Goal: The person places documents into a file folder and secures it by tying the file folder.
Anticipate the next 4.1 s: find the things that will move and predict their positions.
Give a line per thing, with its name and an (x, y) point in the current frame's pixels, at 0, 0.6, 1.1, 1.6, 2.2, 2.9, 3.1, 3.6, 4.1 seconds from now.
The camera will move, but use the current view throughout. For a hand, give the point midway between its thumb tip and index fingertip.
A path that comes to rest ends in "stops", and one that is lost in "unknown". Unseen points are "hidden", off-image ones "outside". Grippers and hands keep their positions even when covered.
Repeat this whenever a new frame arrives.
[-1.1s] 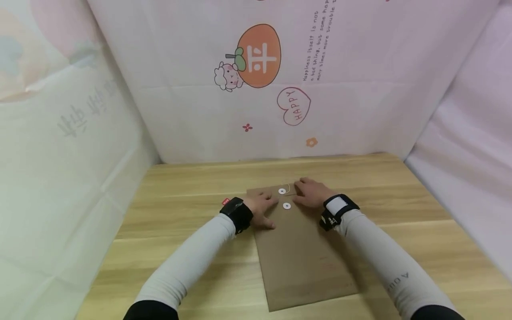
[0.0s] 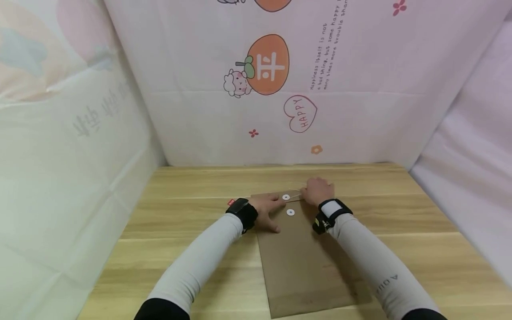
brown paper file folder: (304, 250) (304, 250) (304, 250) (304, 250) (304, 250) (301, 229) (296, 224) (284, 222) (286, 235)
thin white folder string: (296, 196) (295, 198) (295, 199) (297, 200) (298, 210) (297, 197) (296, 194) (291, 196) (290, 201)
left hand: (289, 217) (287, 215) (288, 215) (289, 215) (288, 213) (286, 202) (285, 196) (282, 191) (283, 197)
right hand: (312, 193) (306, 202) (307, 203) (309, 209) (310, 219) (301, 212) (298, 209) (294, 215) (298, 212)

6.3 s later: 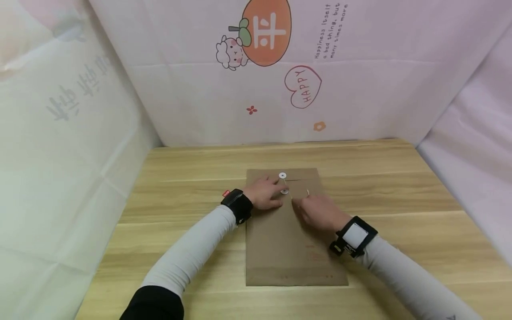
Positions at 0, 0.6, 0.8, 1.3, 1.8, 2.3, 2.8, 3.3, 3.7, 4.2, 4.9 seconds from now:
thin white folder string: (292, 198) (287, 201) (286, 201) (280, 199) (283, 189) (279, 184) stops
left hand: (290, 195) (289, 196) (287, 196) (277, 195) (276, 207) (281, 202) unknown
right hand: (303, 209) (293, 208) (291, 209) (283, 213) (284, 185) (282, 180) (287, 176) (284, 169) (282, 181) (283, 174) (283, 173)

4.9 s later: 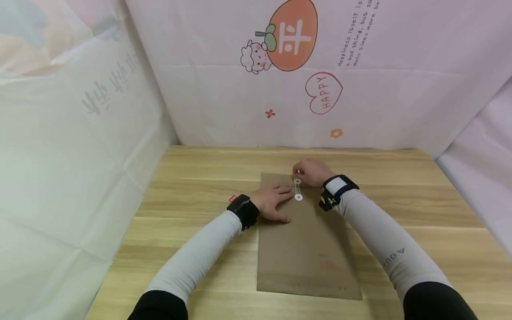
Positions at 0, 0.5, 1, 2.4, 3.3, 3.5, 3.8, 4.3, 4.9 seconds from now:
right hand: (299, 177) (298, 184) (298, 183) (296, 182) (301, 181) (301, 180) (301, 181) (309, 182) (314, 187)

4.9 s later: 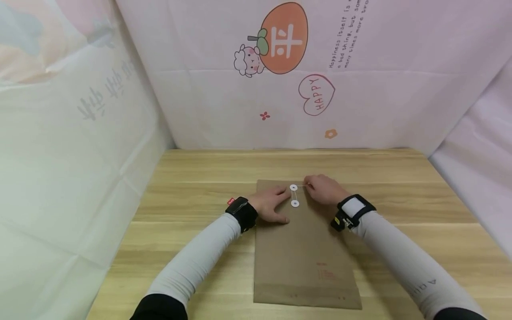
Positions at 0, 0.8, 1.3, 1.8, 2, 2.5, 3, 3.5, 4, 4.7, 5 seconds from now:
right hand: (309, 187) (312, 203) (310, 209) (312, 216) (309, 214) (311, 217) (307, 220) (307, 221) (292, 216) (293, 195) (295, 192)

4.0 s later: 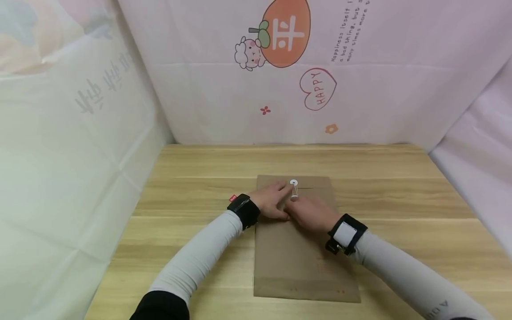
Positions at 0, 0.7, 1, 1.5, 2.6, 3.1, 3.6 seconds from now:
right hand: (293, 211) (294, 191) (296, 188) (300, 185) (291, 181) (292, 179) unknown

